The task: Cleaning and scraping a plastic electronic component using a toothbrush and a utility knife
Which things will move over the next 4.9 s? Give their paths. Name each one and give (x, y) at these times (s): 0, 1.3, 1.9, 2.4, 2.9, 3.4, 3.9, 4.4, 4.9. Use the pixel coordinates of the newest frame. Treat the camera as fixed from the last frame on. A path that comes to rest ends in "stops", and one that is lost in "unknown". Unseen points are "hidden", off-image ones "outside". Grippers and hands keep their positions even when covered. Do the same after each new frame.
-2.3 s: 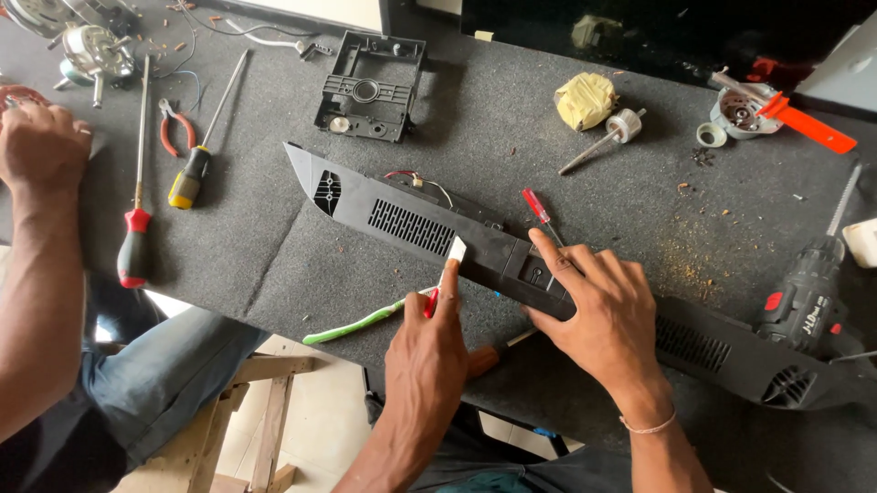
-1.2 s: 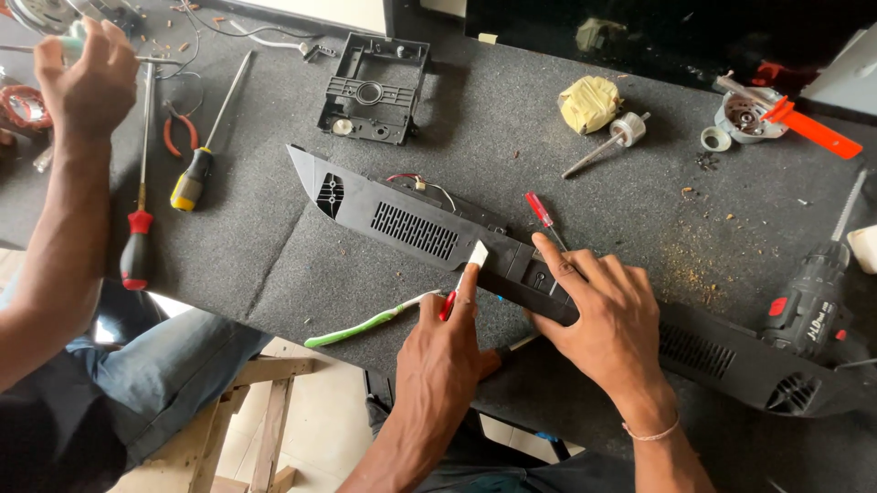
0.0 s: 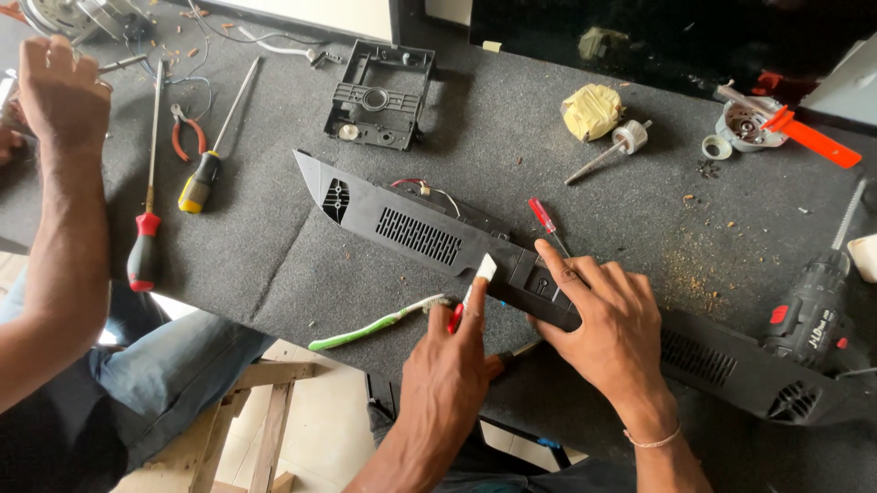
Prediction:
red utility knife: (470, 294) (463, 278) (475, 289) (459, 277) stops

